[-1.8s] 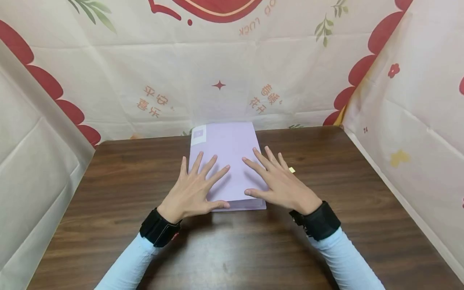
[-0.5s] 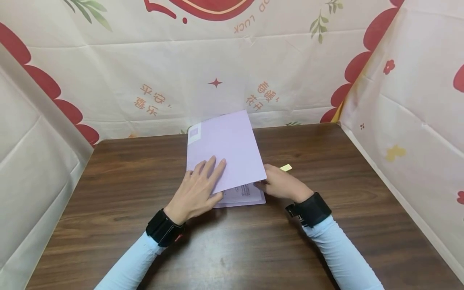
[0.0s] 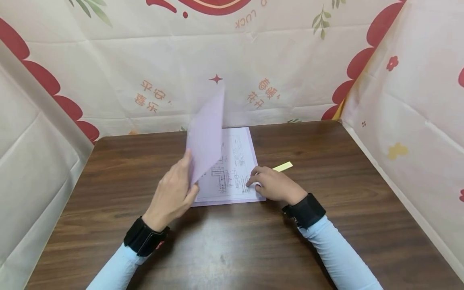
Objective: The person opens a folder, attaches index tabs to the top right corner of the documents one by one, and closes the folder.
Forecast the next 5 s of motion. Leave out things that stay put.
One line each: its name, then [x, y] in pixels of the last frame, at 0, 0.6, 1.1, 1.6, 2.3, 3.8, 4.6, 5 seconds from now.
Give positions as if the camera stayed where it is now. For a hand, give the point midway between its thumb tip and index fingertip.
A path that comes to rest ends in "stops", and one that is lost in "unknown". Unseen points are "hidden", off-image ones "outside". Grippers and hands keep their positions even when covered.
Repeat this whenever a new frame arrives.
purple folder: [212, 153] [180, 159] [182, 165] stops
left hand: [199, 166] [150, 169] [137, 192] [149, 187] [215, 181] [251, 186] [278, 183] [280, 182]
right hand: [260, 186] [259, 186] [259, 186] [259, 186] [265, 171] [284, 170] [285, 169] [290, 166]

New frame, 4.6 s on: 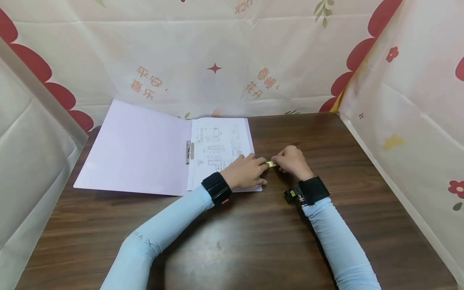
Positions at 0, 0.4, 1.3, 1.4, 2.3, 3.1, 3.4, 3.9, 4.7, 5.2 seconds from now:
yellow index tab: [274, 163] [279, 162] [281, 161] [283, 161] [300, 151] [268, 132] [251, 123] [241, 120] stops
left hand: [275, 174] [277, 174] [277, 175] [277, 176] [279, 175] [238, 178] [236, 182] stops
right hand: [282, 161] [287, 158] [293, 160] [295, 159] [307, 150] [268, 135] [256, 127] [246, 118] stops

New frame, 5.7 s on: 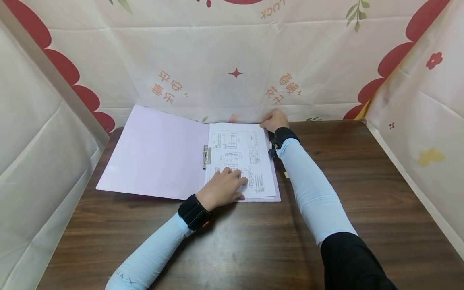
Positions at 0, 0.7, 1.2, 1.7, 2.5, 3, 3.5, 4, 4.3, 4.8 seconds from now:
white sheet with technical drawing: [239, 159] [239, 159] [239, 159] [239, 159] [237, 156] [236, 143] [186, 147] [189, 157] stops
yellow index tab: [262, 126] [265, 125] [265, 125] [265, 125] [265, 125] [263, 99] [171, 89] [162, 114] stops
left hand: [253, 190] [253, 190] [253, 189] [253, 189] [248, 178] [230, 176] [179, 189] [207, 191] [227, 181] [222, 180]
right hand: [271, 124] [275, 134] [269, 180] [269, 179] [273, 169] [265, 182] stops

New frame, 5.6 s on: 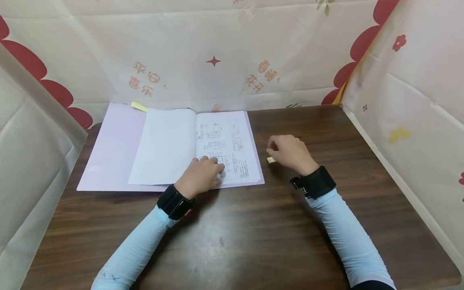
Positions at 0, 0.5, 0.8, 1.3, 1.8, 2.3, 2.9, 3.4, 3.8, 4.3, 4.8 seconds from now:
yellow index tab: hidden hidden hidden [271, 161] [276, 159] [280, 158] [282, 156] [291, 154] [297, 144] [295, 138] [278, 134]
left hand: [229, 176] [231, 176] [231, 176] [258, 173] [281, 176] [281, 177] [280, 178] [281, 175] [282, 173] [283, 169] [245, 173]
right hand: [272, 152] [277, 161] [278, 160] [282, 158] [285, 155] [289, 155] [290, 154] [298, 152] [305, 141] [297, 138] [280, 134]

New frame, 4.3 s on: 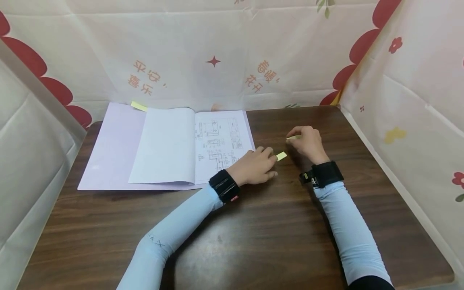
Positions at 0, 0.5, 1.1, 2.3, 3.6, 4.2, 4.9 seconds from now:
yellow index tab: [293, 138] [277, 134] [249, 113] [240, 114] [243, 114] stops
left hand: [281, 168] [244, 171] [242, 177] stops
right hand: [295, 138] [278, 134] [253, 115] [244, 112] [258, 109] [256, 139] [251, 164]

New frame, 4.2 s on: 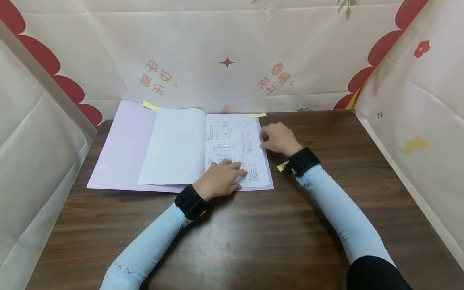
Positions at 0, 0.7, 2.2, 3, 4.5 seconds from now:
white sheet with technical drawing: [233, 148] [233, 148] [228, 137] [174, 148] [177, 148]
yellow index tab: [257, 115] [257, 115] [257, 107] [150, 105] [154, 108]
left hand: [251, 181] [251, 180] [230, 167] [214, 176] [248, 176]
right hand: [267, 142] [262, 168] [263, 174] [262, 172] [288, 165]

